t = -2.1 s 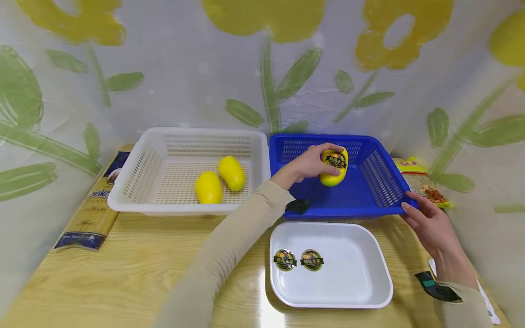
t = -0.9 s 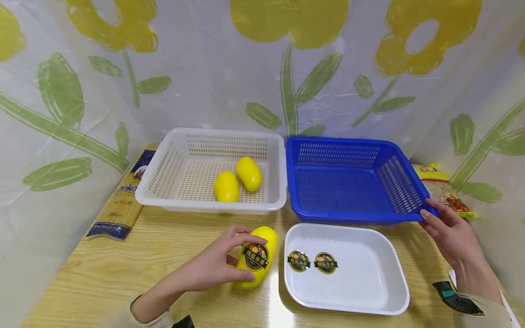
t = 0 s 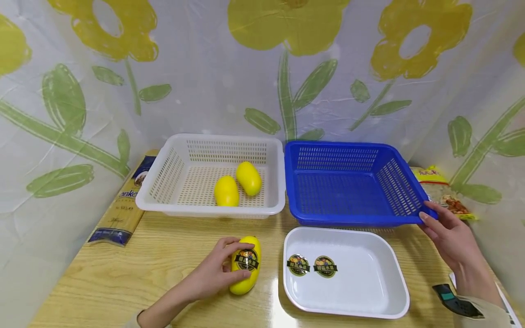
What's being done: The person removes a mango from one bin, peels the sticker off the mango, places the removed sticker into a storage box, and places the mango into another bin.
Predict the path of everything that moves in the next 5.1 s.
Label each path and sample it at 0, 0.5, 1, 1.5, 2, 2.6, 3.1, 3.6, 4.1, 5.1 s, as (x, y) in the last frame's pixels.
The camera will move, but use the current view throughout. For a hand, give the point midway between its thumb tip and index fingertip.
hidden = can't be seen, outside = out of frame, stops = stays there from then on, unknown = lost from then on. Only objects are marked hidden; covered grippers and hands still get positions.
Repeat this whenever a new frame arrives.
round black and gold sticker: (247, 260) (245, 259) (248, 258) (245, 254) (244, 254) (245, 252) (245, 251) (245, 251) (247, 250) (264, 235)
left hand: (248, 258) (246, 258) (247, 257) (243, 251) (244, 250) (245, 249) (244, 248) (244, 247) (246, 249) (250, 248)
right hand: (413, 207) (413, 208) (379, 193) (264, 234) (247, 243) (245, 245) (246, 242) (242, 248) (241, 247) (254, 231)

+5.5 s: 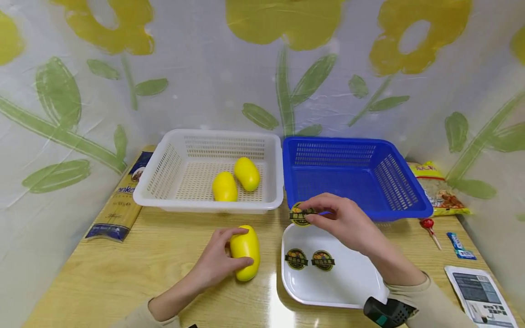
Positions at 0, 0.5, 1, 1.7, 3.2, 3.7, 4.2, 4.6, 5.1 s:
round black and gold sticker: (302, 214) (348, 236) (352, 253) (348, 255) stops
left hand: (245, 245) (245, 244) (245, 244) (244, 245) (245, 246) (244, 244) (241, 243) (219, 225) (145, 180)
right hand: (296, 213) (339, 231) (340, 244) (339, 252) (338, 257) (328, 243) (309, 222) (284, 224) (265, 230)

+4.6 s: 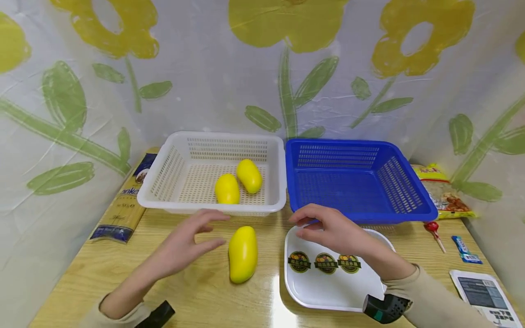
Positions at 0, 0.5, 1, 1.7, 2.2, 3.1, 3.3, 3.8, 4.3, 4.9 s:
yellow mango: (243, 254) (243, 254) (243, 254) (246, 255) (239, 254) (237, 256) (237, 256) (237, 255) (259, 252) (279, 210)
left hand: (221, 227) (149, 182) (149, 190) stops
right hand: (287, 226) (267, 232) (256, 234) (235, 243) (225, 243) (220, 245) (221, 246) (221, 246) (245, 242) (271, 197)

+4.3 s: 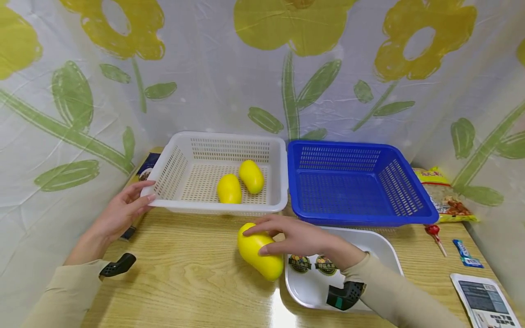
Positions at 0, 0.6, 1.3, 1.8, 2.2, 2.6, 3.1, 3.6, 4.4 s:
yellow mango: (260, 251) (280, 210) (228, 180) (200, 185) (207, 186) (212, 186) (212, 187) (210, 187) (217, 185)
yellow mango: (229, 190) (229, 190) (229, 190) (229, 190) (238, 185) (245, 184) stops
yellow mango: (251, 177) (251, 177) (251, 177) (251, 177) (256, 174) (261, 173) stops
right hand: (246, 241) (273, 197) (218, 166) (191, 175) (197, 176) (202, 176) (202, 177) (201, 171) (265, 187)

